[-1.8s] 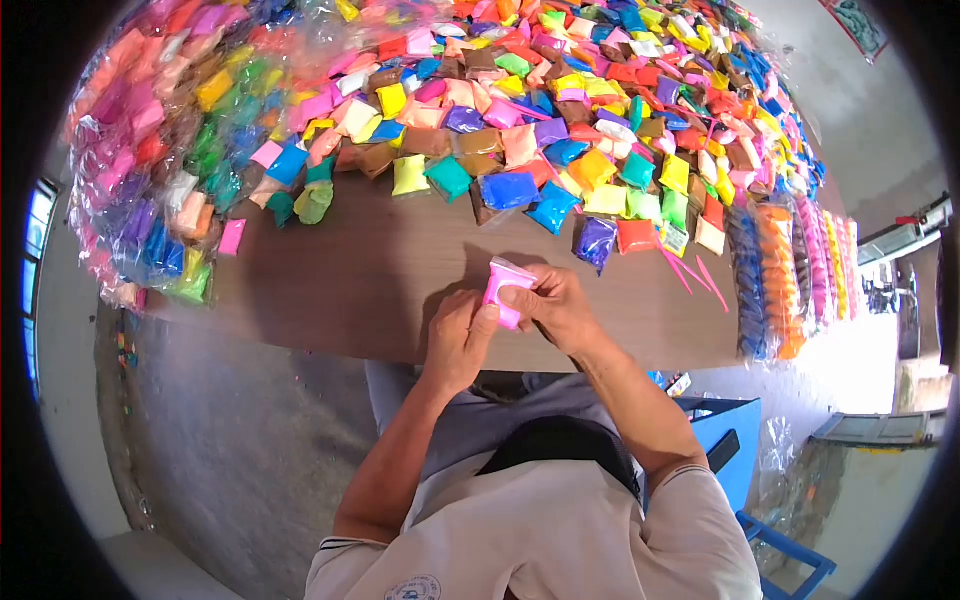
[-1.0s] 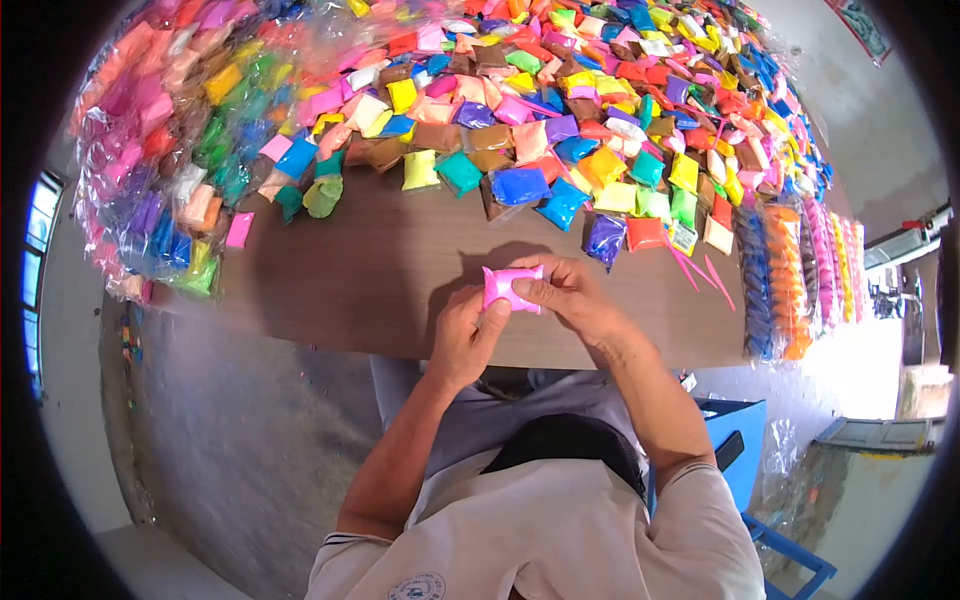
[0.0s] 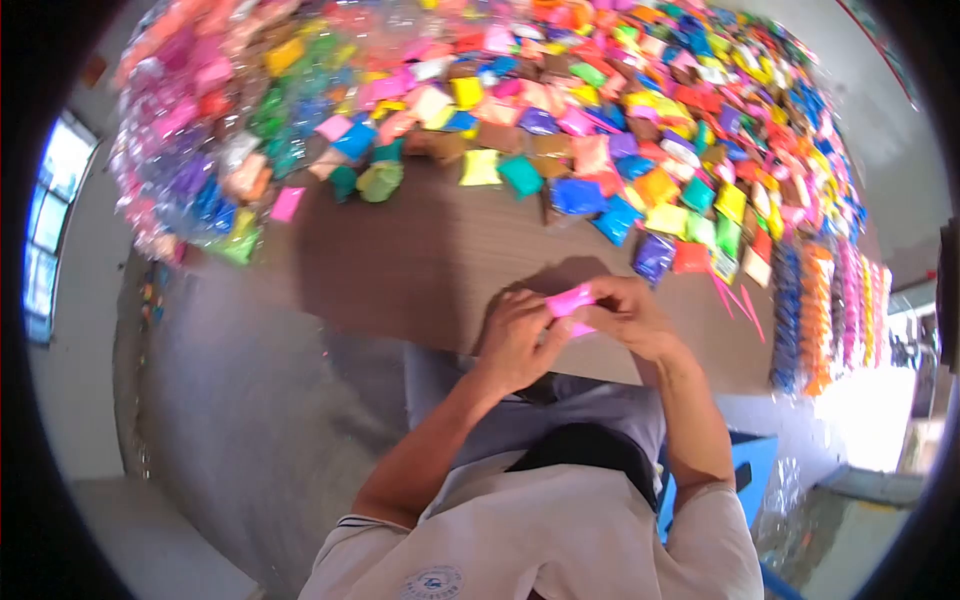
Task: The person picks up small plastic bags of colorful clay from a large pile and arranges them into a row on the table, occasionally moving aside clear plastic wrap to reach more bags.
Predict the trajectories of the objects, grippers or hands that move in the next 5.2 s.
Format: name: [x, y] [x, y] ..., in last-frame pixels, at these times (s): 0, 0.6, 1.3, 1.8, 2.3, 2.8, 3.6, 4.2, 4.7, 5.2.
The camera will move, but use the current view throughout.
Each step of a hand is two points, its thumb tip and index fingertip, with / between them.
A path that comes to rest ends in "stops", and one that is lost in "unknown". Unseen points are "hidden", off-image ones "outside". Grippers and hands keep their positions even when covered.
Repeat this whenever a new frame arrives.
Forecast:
pink clay bag: [569, 301] [361, 247] [308, 226] [296, 208] stops
pink clay bag: [578, 122] [578, 122] [578, 122] [578, 122] [578, 122] [578, 122] [618, 123] [442, 220] [335, 244] [363, 183]
left hand: [570, 321]/[566, 310] [566, 332]/[561, 305] [569, 326]/[556, 327] [567, 328]/[551, 331] [567, 321]/[554, 326] [577, 330]/[565, 327] [571, 321]/[559, 322] [565, 325]/[557, 323] [574, 336]/[572, 310] [569, 337]/[570, 301]
right hand: [577, 312]/[570, 305] [364, 236]/[355, 213] [312, 237]/[310, 225] [310, 220]/[306, 215] [316, 224]/[317, 220] [410, 186]/[411, 181] [635, 124]/[623, 130] [441, 219]/[450, 219] [332, 238]/[329, 221] [360, 178]/[364, 180]

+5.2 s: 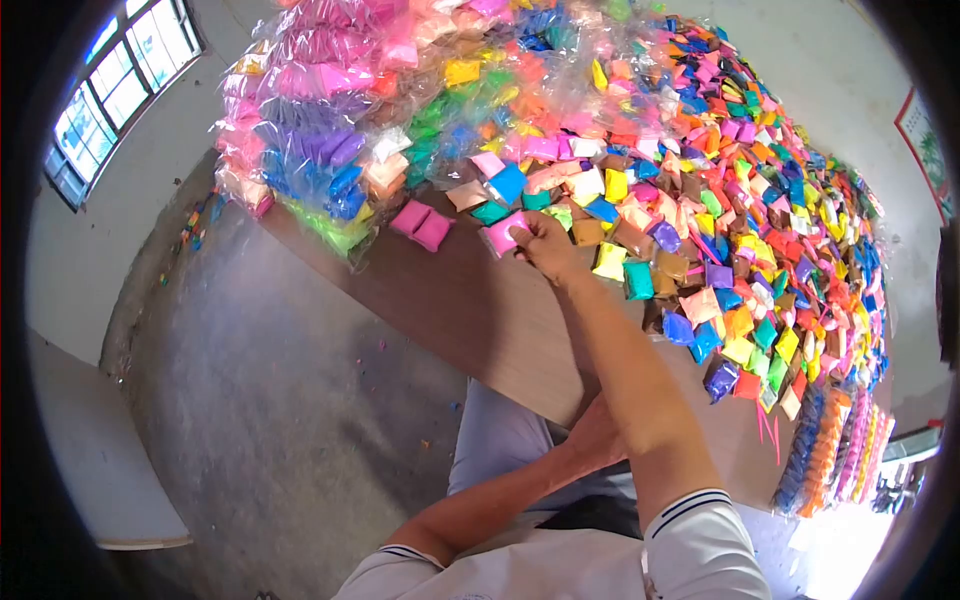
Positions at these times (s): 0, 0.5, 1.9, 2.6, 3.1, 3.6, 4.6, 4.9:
pink clay bag: [506, 234] [467, 250] [455, 251] stops
left hand: [657, 431]/[666, 402] [642, 433]/[646, 417] [646, 435]/[640, 426] [651, 423]/[647, 426] [652, 423]/[646, 427] [558, 351]/[547, 354] [574, 328]/[553, 339] [552, 292]/[537, 303]
right hand: [506, 229]/[505, 231] [468, 236]/[476, 227] [506, 276]/[505, 265] [754, 367]/[751, 364] [751, 369]/[753, 365] [760, 382]/[762, 379] [751, 380]/[757, 375] [749, 377]/[755, 372]

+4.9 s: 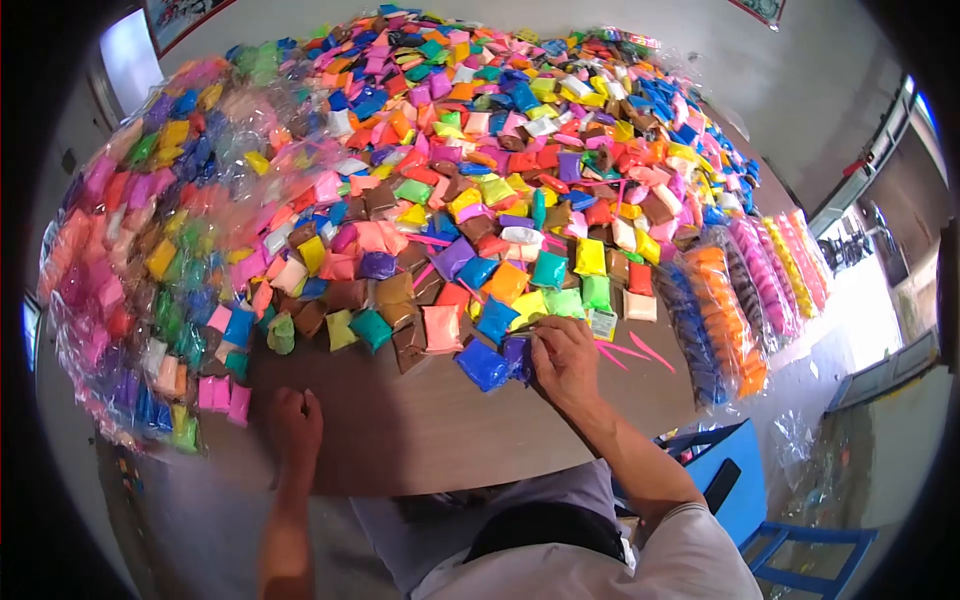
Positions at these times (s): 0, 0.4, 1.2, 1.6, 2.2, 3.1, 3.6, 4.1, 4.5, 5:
purple-pink clay bag: hidden hidden hidden hidden [523, 206] [564, 230] [561, 238] [564, 253] stops
right hand: [538, 340]/[539, 332] [534, 241]/[538, 232] [466, 220]/[469, 198] [461, 213]/[474, 190] [540, 194]/[533, 177] [553, 246]/[574, 207] [560, 254]/[562, 236] [556, 266]/[564, 234] [552, 268]/[555, 252] [555, 267]/[561, 257]

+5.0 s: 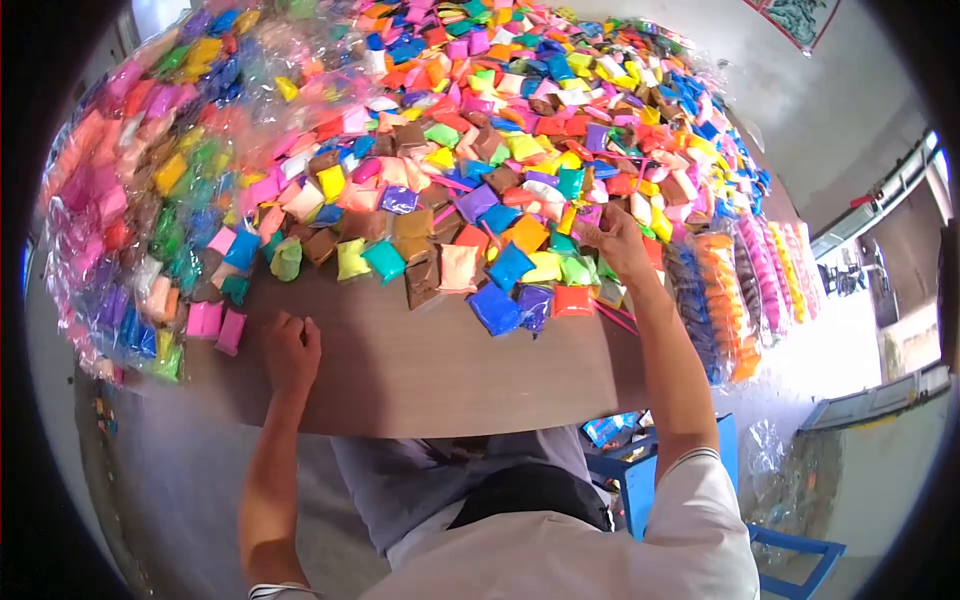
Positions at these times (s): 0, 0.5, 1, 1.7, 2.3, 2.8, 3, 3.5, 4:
purple-pink clay bag: [588, 217] [605, 213] [606, 199] [608, 192] hidden hidden hidden hidden hidden
right hand: [578, 224]/[583, 217] [596, 218]/[598, 211] [616, 190]/[613, 199] [606, 188]/[611, 190] [458, 187]/[462, 165] [322, 219]/[325, 177] [339, 204]/[343, 172] [478, 146]/[477, 128] [526, 116]/[528, 100]

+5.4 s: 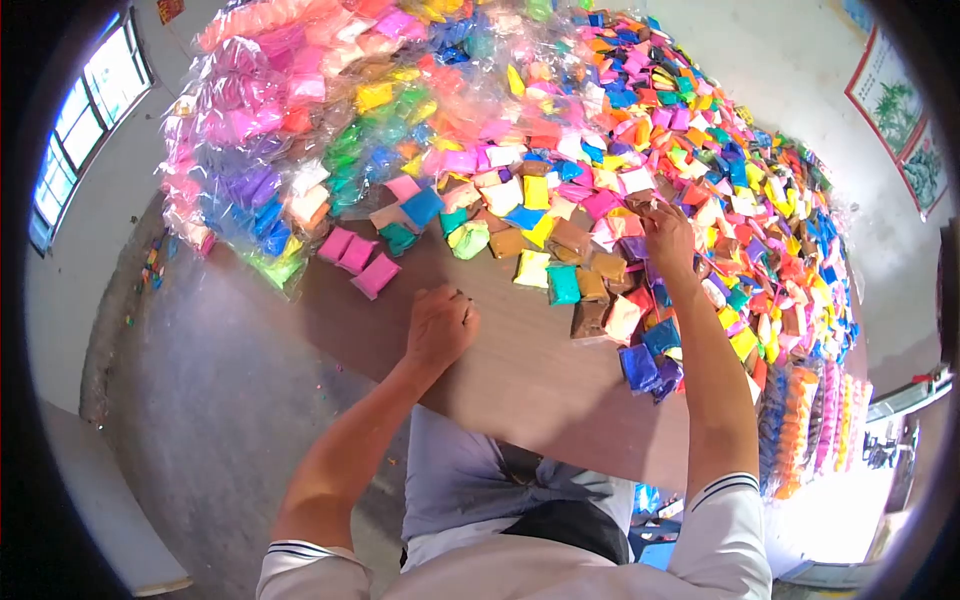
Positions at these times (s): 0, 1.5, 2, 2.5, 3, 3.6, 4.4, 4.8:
pink clay bag: [459, 160] [459, 160] [459, 160] [459, 160] [459, 160] [450, 162] [491, 213] [502, 302]
right hand: [651, 220]/[646, 210] [368, 323]/[371, 298] [370, 312]/[369, 288] [409, 243]/[410, 225] [481, 179]/[475, 160] [464, 167]/[472, 157] [494, 233]/[487, 204] [506, 314]/[500, 291]

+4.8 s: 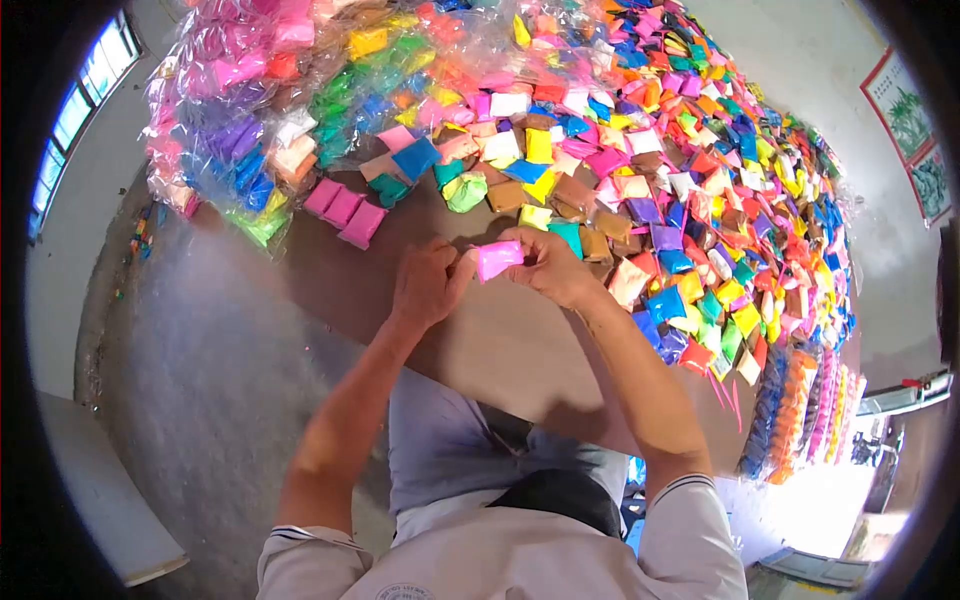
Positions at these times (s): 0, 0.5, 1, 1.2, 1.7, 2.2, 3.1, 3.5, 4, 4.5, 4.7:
pink clay bag: [499, 259] [483, 262] [402, 230] [392, 236] [388, 244] [387, 245] [393, 239] stops
pink clay bag: [430, 114] [430, 114] [430, 114] [430, 114] [430, 114] [430, 114] [428, 114] [426, 120] [465, 111] [502, 192] [510, 222]
left hand: [473, 258]/[451, 275] [470, 255]/[450, 276] [467, 265]/[463, 253] [469, 267]/[463, 239] [461, 253]/[455, 243] [465, 262]/[462, 241] [468, 258]/[455, 265] stops
right hand: [504, 272]/[497, 247] [485, 265]/[481, 258] [407, 229]/[413, 227] [400, 230]/[410, 222] [395, 238]/[395, 221] [393, 228]/[390, 218] [438, 122]/[429, 96] [433, 118]/[438, 113] [463, 113]/[482, 102] [504, 198]/[498, 192] [507, 231]/[502, 218]

